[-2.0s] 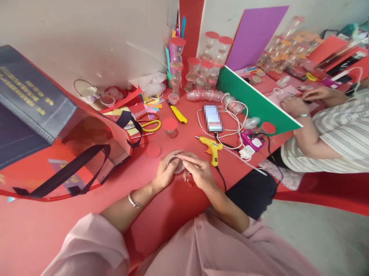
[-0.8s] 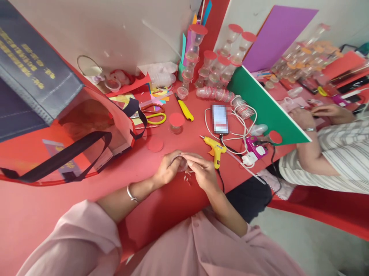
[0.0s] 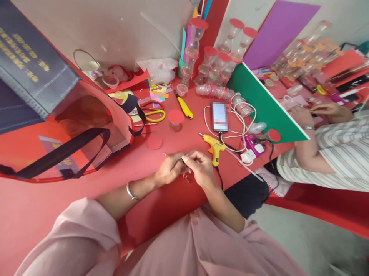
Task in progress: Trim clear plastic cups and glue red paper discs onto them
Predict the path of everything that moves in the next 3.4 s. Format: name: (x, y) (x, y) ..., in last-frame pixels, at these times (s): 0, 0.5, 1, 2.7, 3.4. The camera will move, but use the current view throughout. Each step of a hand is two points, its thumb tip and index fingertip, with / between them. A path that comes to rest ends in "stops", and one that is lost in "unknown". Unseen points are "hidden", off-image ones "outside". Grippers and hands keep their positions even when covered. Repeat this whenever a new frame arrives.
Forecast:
small clear plastic cup: (183, 165) (181, 162) hidden (155, 185) (171, 159)
curved clear plastic rim trimming: hidden (190, 168) (187, 164) hidden (131, 162)
right hand: (184, 156)/(187, 163) (197, 158)/(192, 159) (186, 171)/(191, 153) outside (165, 196)/(168, 178)

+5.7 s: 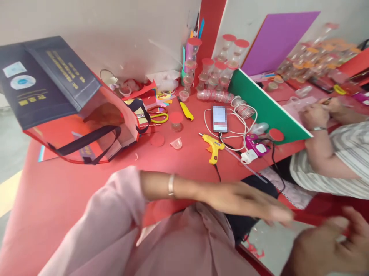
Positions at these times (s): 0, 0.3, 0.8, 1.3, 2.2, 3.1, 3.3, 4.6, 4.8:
small clear plastic cup: (176, 143) (176, 143) (179, 138) (173, 144) (165, 155) (168, 153) (173, 148) (174, 144) (173, 144)
red paper disc: (157, 140) (157, 140) (157, 140) (157, 140) hidden (176, 143) (179, 146) (183, 149) (183, 149)
left hand: (285, 221)/(292, 227) (183, 162)/(181, 166) (173, 148)/(172, 145) (178, 154)/(174, 141) (165, 163)/(168, 150) (166, 156)/(173, 151) (169, 142)/(176, 151) (169, 142)/(171, 139) (169, 142)/(171, 140)

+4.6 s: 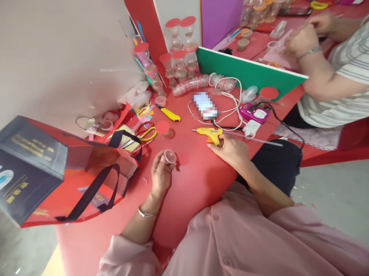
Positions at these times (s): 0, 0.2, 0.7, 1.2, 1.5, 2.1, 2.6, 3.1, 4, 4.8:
small clear plastic cup: (170, 157) (169, 158) (171, 165) (175, 168) (178, 170) (178, 172) (179, 172) (179, 172) (178, 170) (174, 169)
yellow hot glue gun: (212, 134) (212, 135) (228, 153) (217, 153) (202, 155) (198, 158) (199, 157) (201, 155) (204, 153) (204, 154)
left hand: (164, 157)/(166, 152) (165, 158)/(167, 154) (163, 167)/(169, 158) (170, 173)/(175, 160) (171, 174)/(176, 161) (170, 173)/(178, 161) (170, 173)/(179, 162) (171, 174)/(180, 166) (169, 174)/(178, 163) (163, 172)/(174, 165)
right hand: (211, 145)/(219, 141) (217, 146)/(219, 143) (226, 164)/(229, 158) (207, 166)/(220, 158) (200, 162)/(208, 151) (200, 164)/(204, 153) (203, 162)/(205, 151) (205, 160)/(207, 149) (210, 157)/(211, 145) (213, 158)/(212, 146)

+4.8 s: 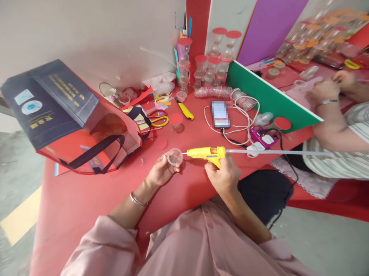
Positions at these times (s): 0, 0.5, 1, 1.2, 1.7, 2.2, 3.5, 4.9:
yellow hot glue gun: (208, 154) (207, 155) (207, 157) (205, 158) (204, 159) (202, 160) stops
right hand: (214, 160)/(218, 149) (214, 162)/(217, 151) (214, 163)/(216, 152) (213, 164)/(215, 153) (212, 165)/(213, 155) (210, 166)/(210, 157) (195, 166)/(208, 153) (202, 165)/(210, 155)

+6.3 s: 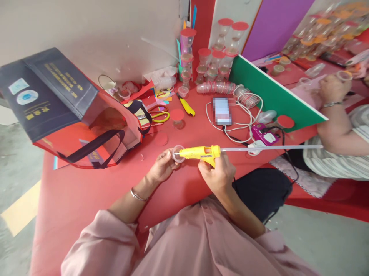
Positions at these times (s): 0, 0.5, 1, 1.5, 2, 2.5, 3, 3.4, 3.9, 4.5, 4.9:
small clear plastic cup: (178, 154) (179, 156) (178, 154) (176, 151) (175, 150) (176, 148) (174, 150) (176, 148) (185, 149) stops
yellow hot glue gun: (202, 153) (203, 150) (201, 154) (215, 158) (227, 152) (217, 141) (211, 146) (226, 142) (222, 140) stops
left hand: (171, 152)/(181, 149) (171, 153)/(181, 149) (170, 152)/(181, 151) (169, 151)/(176, 148) (169, 150)/(174, 147) (171, 148)/(174, 144) (169, 150)/(175, 145) (177, 152)/(172, 142) (186, 154)/(183, 143) (186, 154)/(186, 144) (187, 153)/(187, 143)
right hand: (205, 158)/(211, 148) (207, 155)/(212, 145) (205, 159)/(209, 150) (213, 168)/(215, 165) (229, 162)/(228, 161) (221, 147)/(224, 146) (213, 155)/(212, 153) (219, 155)/(221, 151) (221, 150)/(227, 146) (206, 152)/(204, 149) (204, 152)/(202, 149)

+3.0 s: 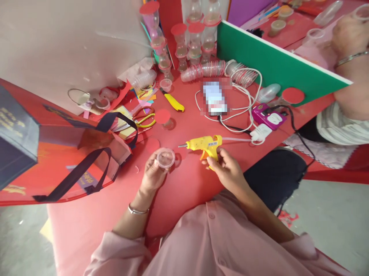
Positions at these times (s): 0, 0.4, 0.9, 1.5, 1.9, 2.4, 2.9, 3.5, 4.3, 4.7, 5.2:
small clear plastic cup: (165, 159) (167, 155) (179, 153) (180, 151) (181, 152) (180, 152) (180, 152) (171, 156) stops
yellow hot glue gun: (206, 145) (223, 136) (219, 133) stops
left hand: (158, 162)/(165, 152) (169, 161)/(161, 149) (181, 158)/(175, 147) (182, 157)/(179, 147) (182, 156)/(179, 146) (181, 156)/(179, 146) (182, 156)/(178, 146) (169, 163)/(172, 159) (168, 162)/(172, 159) (166, 162)/(171, 158) (164, 161)/(169, 153)
right hand: (208, 157)/(208, 153) (216, 154)/(219, 147) (218, 146)/(226, 139) (202, 152)/(199, 148) (200, 152)/(197, 149) (200, 152)/(197, 148) (194, 156)/(189, 148) (180, 158)/(171, 151) (178, 157)/(172, 151) (181, 157)/(172, 151) (184, 158)/(173, 150)

